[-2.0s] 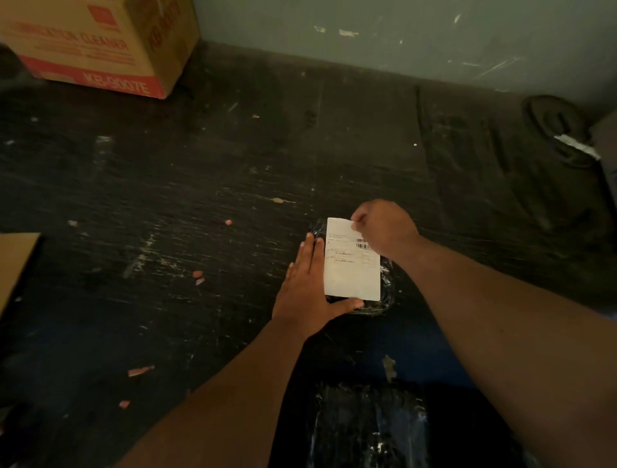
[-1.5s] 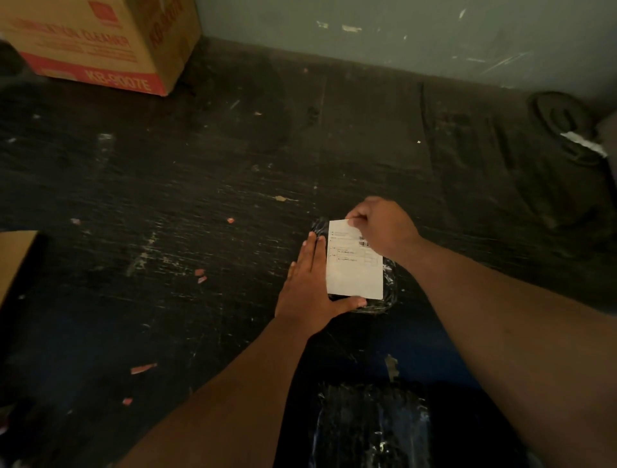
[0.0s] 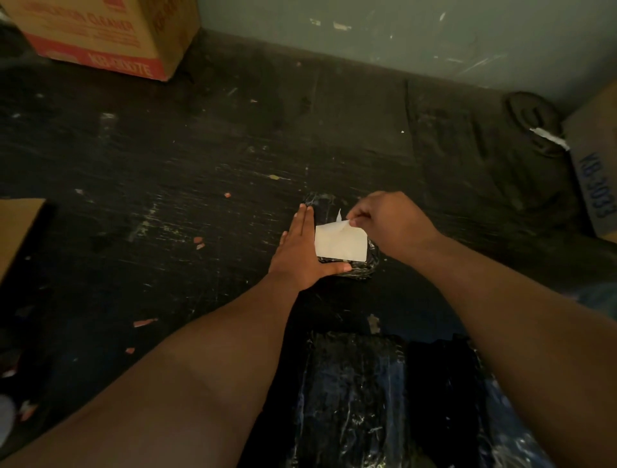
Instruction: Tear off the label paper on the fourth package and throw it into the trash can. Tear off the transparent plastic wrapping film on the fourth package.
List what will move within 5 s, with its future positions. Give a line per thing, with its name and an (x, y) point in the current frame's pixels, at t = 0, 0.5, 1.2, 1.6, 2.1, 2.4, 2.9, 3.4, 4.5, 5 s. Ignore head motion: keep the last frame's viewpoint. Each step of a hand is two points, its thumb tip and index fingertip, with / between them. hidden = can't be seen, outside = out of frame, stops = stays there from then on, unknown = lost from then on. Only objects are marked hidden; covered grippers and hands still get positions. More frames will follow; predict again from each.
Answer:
white shipping label: (341, 240) (345, 250) (416, 243) (464, 326) outside outside outside outside hidden hidden
left hand: (348, 268)/(307, 206) (348, 266)/(307, 205) (345, 275)/(309, 210) (367, 333)/(334, 279) outside/(603, 383) outside outside outside (541, 361)/(491, 293) (328, 289)/(299, 245)
right hand: (352, 216)/(347, 216) (363, 231)/(355, 229) (440, 204)/(424, 199) (495, 290)/(469, 276) outside outside outside outside outside (392, 274)/(384, 266)

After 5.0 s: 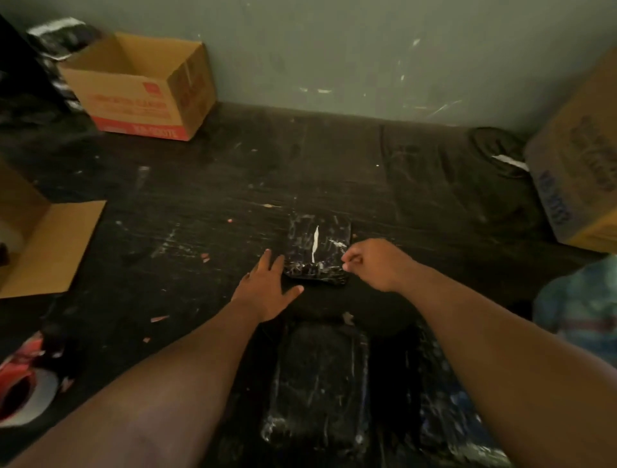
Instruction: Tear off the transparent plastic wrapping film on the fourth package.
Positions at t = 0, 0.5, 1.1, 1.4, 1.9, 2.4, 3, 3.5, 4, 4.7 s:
thin white paper strip: (315, 243) (315, 243) (315, 243) (316, 241) (315, 238) (316, 238) (316, 237) (317, 239) (316, 235) (320, 231)
left hand: (302, 285)/(281, 253) (309, 266)/(295, 236) (308, 268)/(294, 237) (308, 269)/(293, 237) (309, 269)/(293, 237) (308, 269)/(294, 236) (318, 259)/(298, 228) (321, 264)/(297, 224) stops
right hand: (345, 265)/(343, 262) (315, 265)/(313, 260) (313, 264)/(317, 262) (317, 257)/(316, 260) (318, 243)/(317, 247) (322, 231)/(318, 234) (321, 235)/(317, 240) (329, 229)/(316, 234) (314, 247)/(313, 247) (324, 220)/(322, 223)

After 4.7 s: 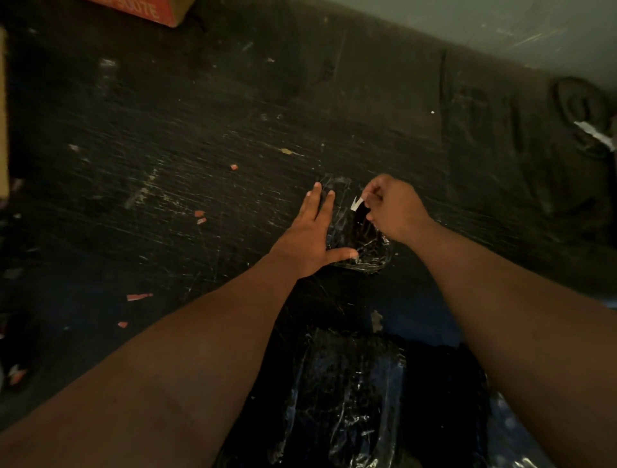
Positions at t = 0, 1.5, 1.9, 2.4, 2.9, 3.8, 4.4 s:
thin white paper strip: (357, 203) outside outside hidden hidden hidden hidden
left hand: (354, 252)/(328, 190) (566, 317)/(545, 248) outside outside outside outside outside
right hand: (367, 192)/(364, 196) outside outside outside outside outside outside

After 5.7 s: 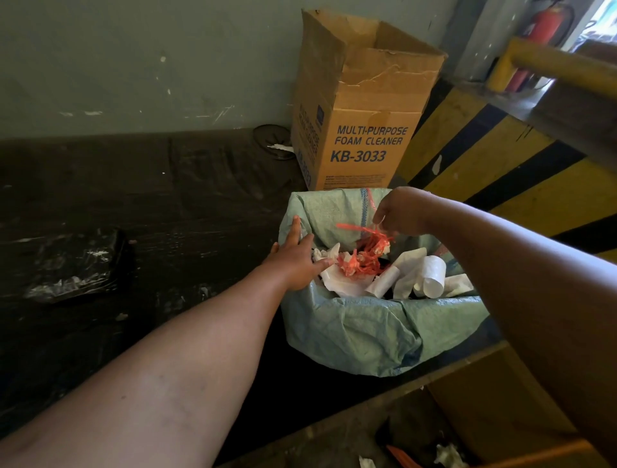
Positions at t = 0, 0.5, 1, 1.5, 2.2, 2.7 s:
black plastic-wrapped package: (75, 264) (75, 264) (75, 264) (72, 262) (30, 336) (46, 382)
left hand: (331, 259)/(312, 231) (184, 236)/(164, 211) (30, 346)/(17, 321) (29, 350)/(15, 322) outside outside
right hand: (380, 222)/(381, 227) (218, 223)/(231, 199) (74, 266)/(96, 243) (72, 252)/(101, 228) (39, 323)/(72, 289) (56, 365)/(88, 325)

